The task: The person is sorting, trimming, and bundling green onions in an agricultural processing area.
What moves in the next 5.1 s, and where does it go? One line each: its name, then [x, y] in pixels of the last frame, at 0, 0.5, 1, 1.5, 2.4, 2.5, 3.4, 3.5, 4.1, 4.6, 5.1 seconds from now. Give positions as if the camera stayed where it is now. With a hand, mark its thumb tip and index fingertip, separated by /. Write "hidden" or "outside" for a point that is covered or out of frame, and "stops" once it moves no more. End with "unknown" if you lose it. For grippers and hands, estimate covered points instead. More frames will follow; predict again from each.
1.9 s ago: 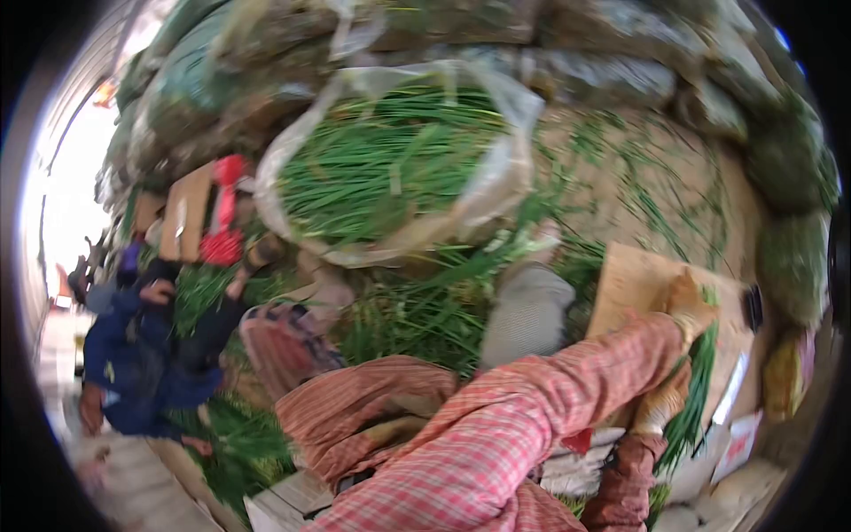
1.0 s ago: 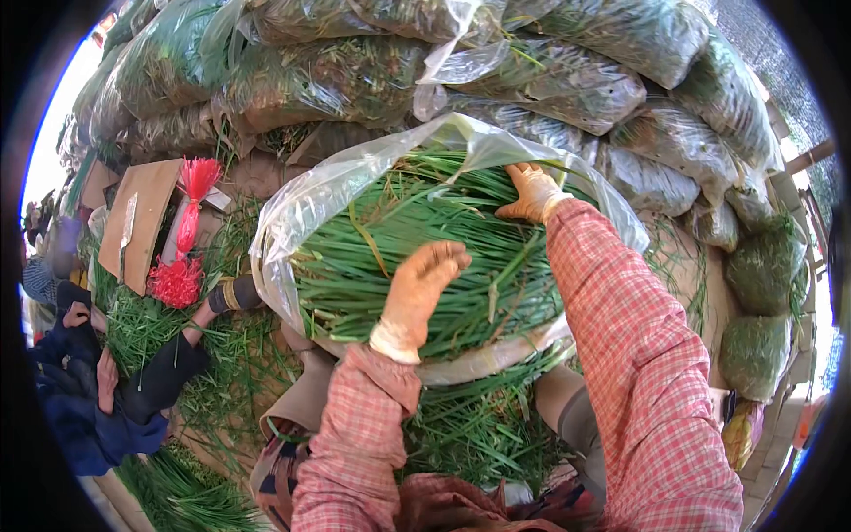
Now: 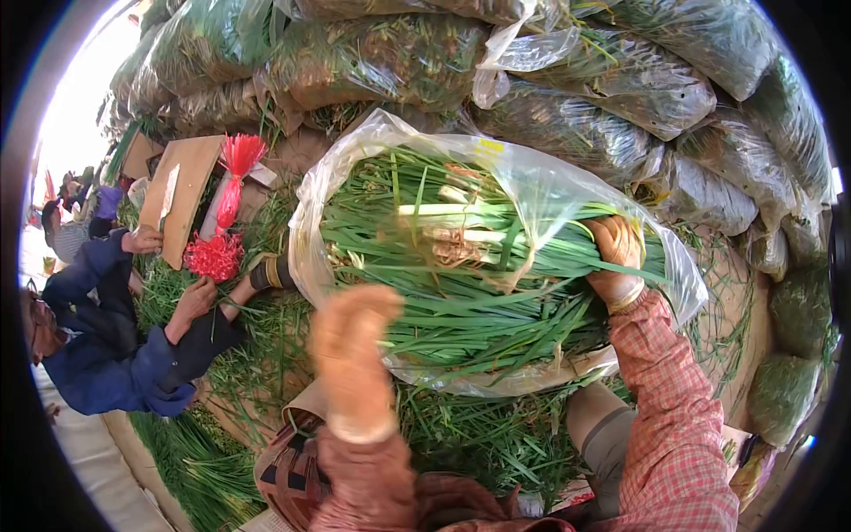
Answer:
bunch of green onions: [525, 239] [520, 330] [504, 337] [507, 367] outside outside outside outside outside outside outside
clear plastic bag of green onions: [479, 259] [479, 259] [457, 224] [477, 256] [527, 433] stops
left hand: [379, 315]/[378, 290] [444, 329]/[453, 297] [449, 350]/[445, 319] [444, 382]/[443, 344] outside outside outside outside unknown
right hand: [581, 247]/[583, 223] [583, 309]/[596, 298] [521, 129]/[503, 120] [579, 186]/[576, 164] outside outside outside outside outside outside outside

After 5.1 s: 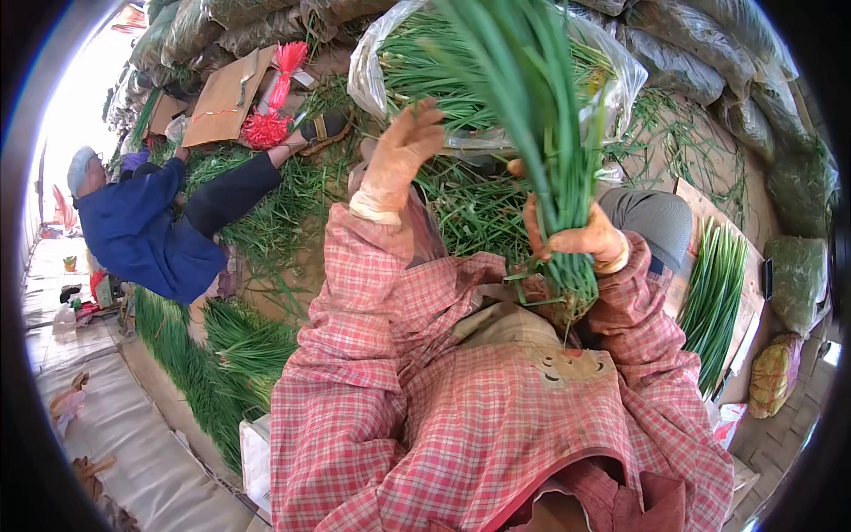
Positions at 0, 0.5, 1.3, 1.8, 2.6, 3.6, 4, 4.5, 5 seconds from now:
bunch of green onions: [548, 146] [584, 94] [559, 84] [563, 141] hidden [474, 117] [424, 86] [357, 137] [294, 174]
single green onion: hidden hidden [369, 144] outside [749, 299] hidden hidden hidden hidden
left hand: [436, 135]/[433, 106] [361, 148]/[363, 147] [346, 141]/[343, 141] outside [739, 267]/[758, 275] [419, 20]/[435, 15] [433, 42]/[456, 65] [331, 10]/[355, 80] [108, 159]/[139, 193]
right hand: [554, 249]/[526, 205] [585, 185]/[561, 145] [561, 157]/[535, 129] [565, 207]/[551, 189] [570, 234]/[560, 200] [526, 226]/[503, 180] [558, 178]/[569, 142] [463, 203]/[465, 156] [562, 235]/[563, 228]

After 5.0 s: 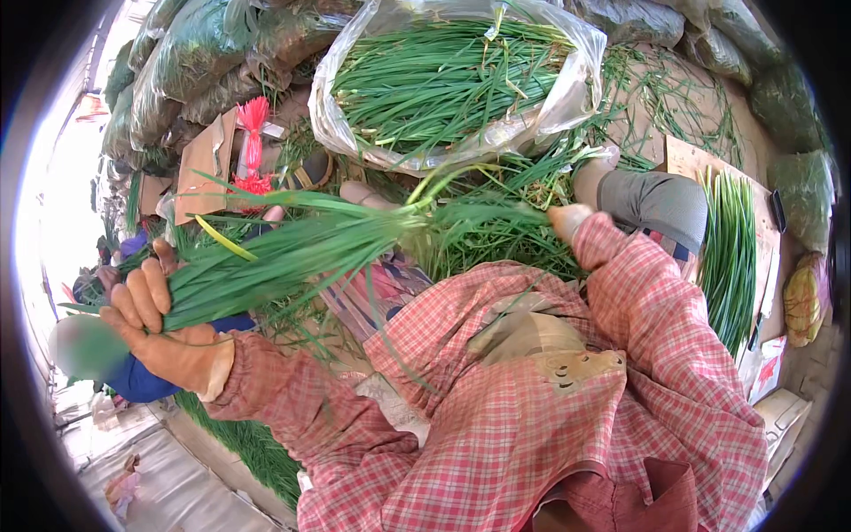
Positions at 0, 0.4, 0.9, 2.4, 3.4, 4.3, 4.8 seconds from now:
bunch of green onions: [273, 263] [292, 236] [333, 299] [334, 274] [366, 289] stops
left hand: [102, 304]/[140, 325] [142, 202]/[192, 264] [163, 313]/[190, 343] [97, 247]/[116, 289] [279, 388]/[296, 393] [275, 378]/[288, 382] [280, 381]/[294, 385]
right hand: [561, 227]/[562, 219] [293, 302]/[222, 191] [486, 275]/[482, 264] [394, 196]/[366, 228] [385, 279]/[400, 244] [589, 142]/[588, 157] [420, 262]/[424, 274]

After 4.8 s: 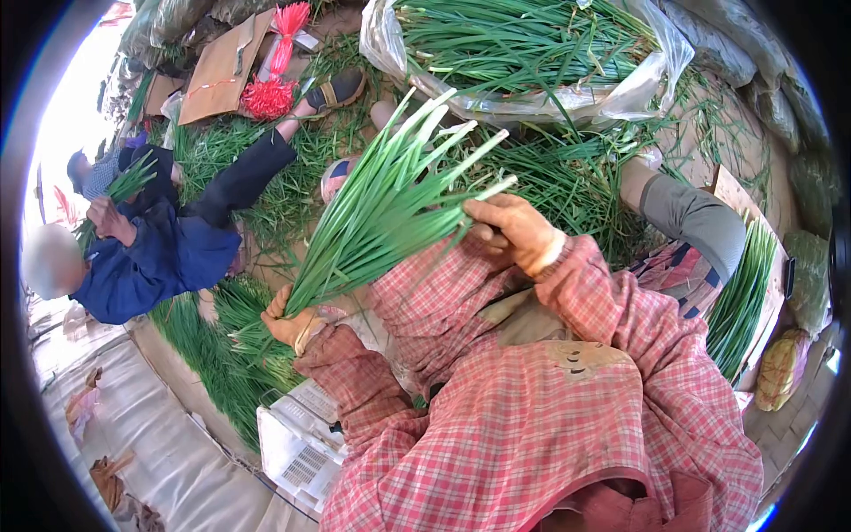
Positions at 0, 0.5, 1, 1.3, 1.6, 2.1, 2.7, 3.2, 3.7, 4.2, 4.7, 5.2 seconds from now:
bunch of green onions: [376, 217] [382, 215] [386, 214] [394, 213] [392, 211] [389, 217] [391, 220] [395, 212] [400, 217] [406, 221] [377, 218] [395, 221]
left hand: [260, 310]/[276, 318] [263, 302]/[278, 311] [267, 295]/[279, 301] [289, 285]/[293, 286] [287, 289]/[291, 290] [277, 306]/[287, 299] [283, 289]/[287, 284] [276, 284]/[290, 290] [286, 268]/[294, 279] [280, 275]/[290, 285] [267, 291]/[282, 291] [267, 283]/[279, 289]
right hand: [468, 207]/[468, 221] [484, 203]/[508, 178] [497, 186]/[510, 181] [623, 183]/[629, 161] [509, 206]/[503, 207] [637, 159]/[643, 154] [493, 235]/[498, 232] [544, 231]/[544, 224] [514, 125]/[503, 95] [620, 118]/[621, 105] [438, 165]/[443, 175] [496, 154]/[498, 132]

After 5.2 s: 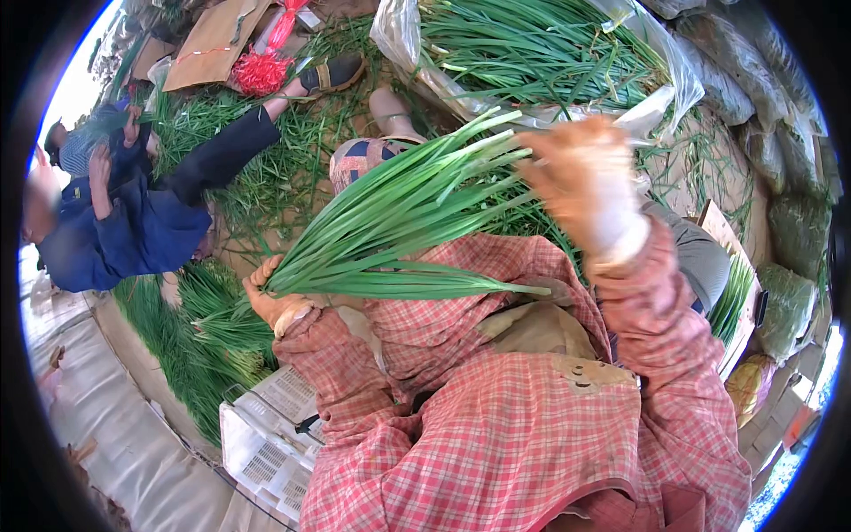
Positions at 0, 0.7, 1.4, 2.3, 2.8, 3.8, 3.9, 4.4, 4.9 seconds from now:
bunch of green onions: [388, 219] [389, 226] [369, 236] [342, 263] [700, 209] [661, 256] [671, 254] [575, 187] [674, 108]
left hand: [244, 275]/[257, 283] [239, 274]/[253, 284] [236, 274]/[251, 287] [84, 301]/[157, 337] [643, 381]/[647, 369] [687, 196]/[679, 181] [698, 196]/[689, 179] [383, 41]/[407, 65] unknown
right hand: [530, 169]/[536, 146] [559, 152]/[574, 157] [436, 155]/[430, 148] [505, 318]/[451, 347] [741, 183]/[684, 109] [767, 80]/[717, 38] outside [794, 150]/[755, 120] unknown

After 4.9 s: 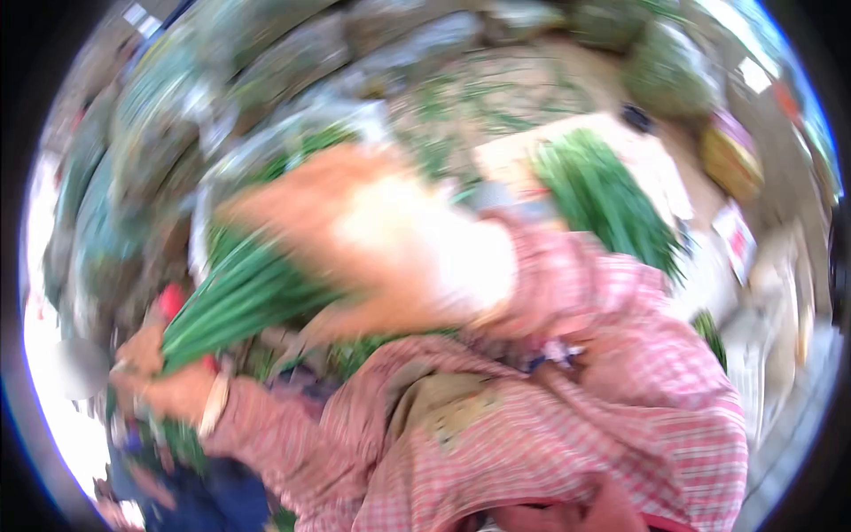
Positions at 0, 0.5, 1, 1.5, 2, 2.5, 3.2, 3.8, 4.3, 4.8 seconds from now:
bunch of green onions: [246, 293] [623, 155] [589, 191] hidden hidden hidden hidden hidden hidden hidden
bunch of green onions: hidden hidden hidden hidden [314, 196] [231, 168] [273, 228] [237, 223] [260, 243] [232, 308]
left hand: [120, 365]/[132, 365] [422, 117]/[430, 96] [310, 287]/[309, 282] [333, 244]/[337, 236] [347, 240]/[354, 233] [281, 178]/[290, 166] [279, 243]/[296, 225] [260, 238]/[269, 229] [285, 265]/[302, 257] [287, 351]/[301, 333]
right hand: [320, 310]/[254, 224] [626, 170]/[626, 116] [581, 152]/[586, 121] [343, 161]/[309, 129] [343, 165]/[322, 144] [251, 145]/[262, 133] [304, 190]/[316, 209] [278, 227]/[281, 215] [322, 209]/[325, 198] [312, 231]/[312, 219]

